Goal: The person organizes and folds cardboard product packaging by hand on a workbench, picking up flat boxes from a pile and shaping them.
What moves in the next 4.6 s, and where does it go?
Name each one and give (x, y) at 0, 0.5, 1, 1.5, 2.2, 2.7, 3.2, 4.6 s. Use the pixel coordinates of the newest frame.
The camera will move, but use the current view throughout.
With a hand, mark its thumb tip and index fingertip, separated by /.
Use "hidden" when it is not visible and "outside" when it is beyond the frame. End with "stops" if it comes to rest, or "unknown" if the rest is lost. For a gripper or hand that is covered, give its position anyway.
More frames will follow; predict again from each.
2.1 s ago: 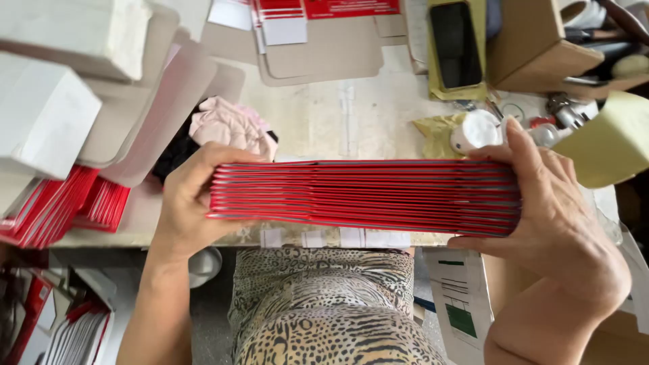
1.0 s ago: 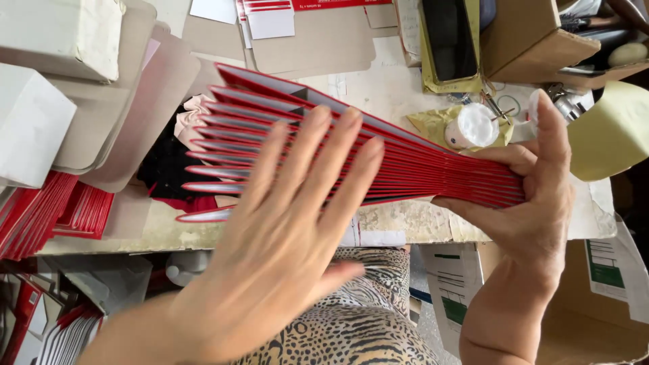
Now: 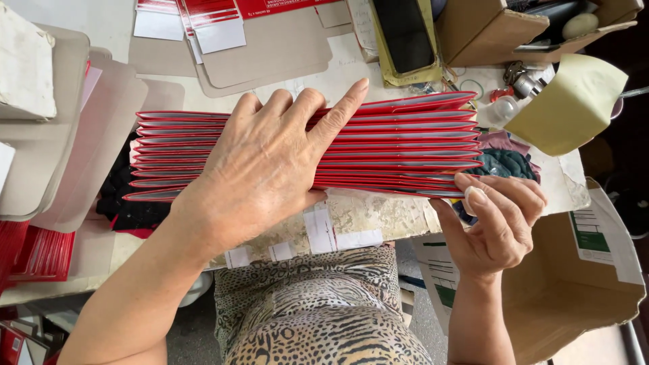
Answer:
stack of folded red cartons: (314, 148) (313, 143) (309, 151) (278, 144) (226, 73) outside outside outside
smooth white box: (5, 164) (5, 164) (5, 164) (5, 164) (5, 164) (5, 164) (5, 164) outside
left hand: (317, 197)/(357, 82) (315, 181)/(355, 75) (316, 194)/(360, 84) (306, 147)/(324, 77) (12, 266)/outside outside outside outside
right hand: (429, 196)/(470, 192) (469, 172)/(521, 123) (441, 170)/(467, 56) (366, 182)/(396, 43) (281, 95)/(281, 43) outside outside outside

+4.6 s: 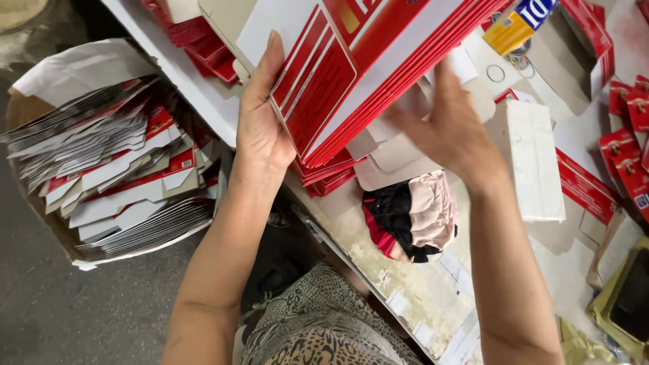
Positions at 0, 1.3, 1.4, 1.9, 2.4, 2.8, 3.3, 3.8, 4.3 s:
stack of folded red cartons: (355, 61) (348, 77) (345, 75) (336, 64) (336, 73) (315, 119) stops
worn white block: (527, 160) (527, 160) (527, 160) (527, 160) (527, 160) (527, 146) (584, 146) (366, 65) (349, 73)
smooth white box: (406, 112) (465, 61) (429, 59) (424, 47) (448, 41) (469, 36) stops
left hand: (268, 44)/(301, 49) (294, 59)/(306, 58) (289, 58)/(303, 57) (281, 51)/(286, 43) (307, 121)/(298, 126) (321, 157)/(307, 124) (281, 133)/(309, 119) (295, 134)/(299, 117) (298, 131)/(302, 119)
right hand: (386, 113)/(415, 51) (478, 49)/(505, 36) (444, 49)/(477, 38) (417, 24)/(440, 18) unknown

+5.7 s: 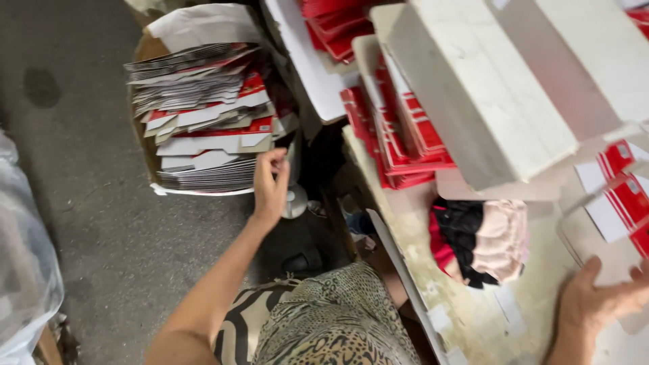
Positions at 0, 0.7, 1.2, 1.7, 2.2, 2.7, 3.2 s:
bunch of flat red carton blanks: hidden hidden (222, 157) (227, 156) (169, 91) (390, 176) outside
left hand: (286, 164)/(283, 154) (263, 193)/(260, 165) (250, 166)/(252, 152) (240, 165)/(242, 159) (104, 81)/(123, 82) unknown

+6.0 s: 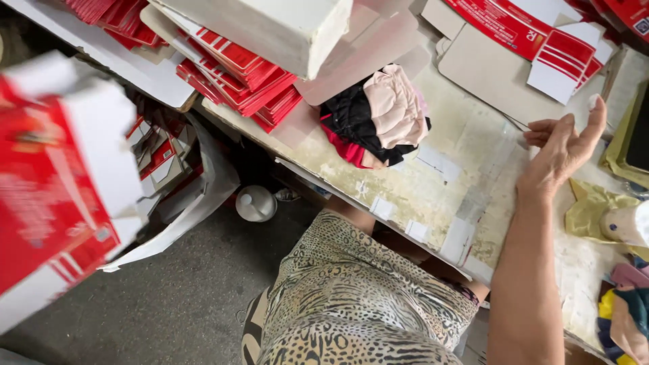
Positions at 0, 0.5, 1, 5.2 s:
right hand: (566, 124)/(591, 104) (587, 117)/(611, 103) outside (549, 161)/(528, 158)

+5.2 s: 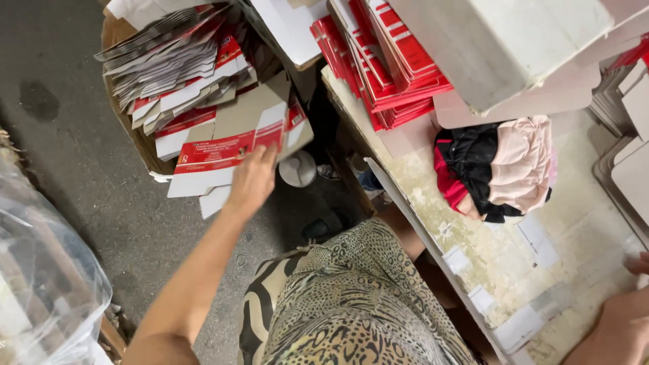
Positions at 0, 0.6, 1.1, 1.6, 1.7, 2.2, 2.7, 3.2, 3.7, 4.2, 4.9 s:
bunch of flat red carton blanks: (233, 147) (224, 157) (342, 187) (626, 259) outside (633, 223) outside outside outside outside outside
left hand: (267, 172)/(273, 148) (217, 169)/(227, 149) unknown
right hand: outside/(628, 277) outside outside outside outside outside outside outside outside unknown

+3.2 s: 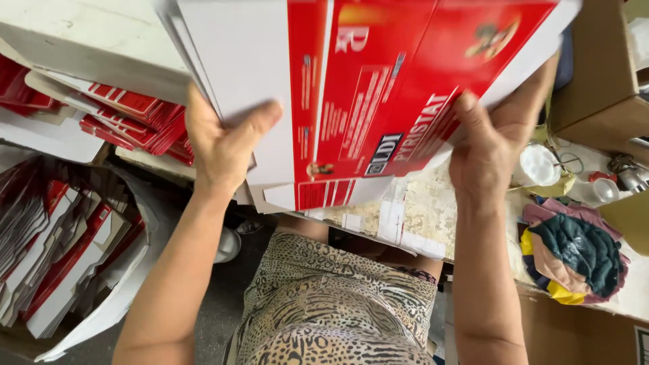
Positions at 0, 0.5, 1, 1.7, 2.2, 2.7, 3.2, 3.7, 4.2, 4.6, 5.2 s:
bunch of flat red carton blanks: (370, 96) (407, 86) (413, 75) (421, 62) stops
single red and white carton blank: hidden hidden hidden (396, 7) (348, 188) (420, 220) (392, 215) (382, 203) (395, 201) (390, 210) (389, 210)
left hand: (277, 118)/(257, 95) (309, 124)/(285, 77) (323, 180)/(318, 146) (316, 158)/(313, 136) (297, 162)/(289, 128) (344, 185)/(339, 145) (344, 163)/(354, 148) (324, 158)/(332, 140) (340, 172)/(330, 127) (351, 201)/(341, 154) (355, 205)/(341, 151)
right hand: (463, 98)/(555, 44) (481, 110)/(594, 52) unknown

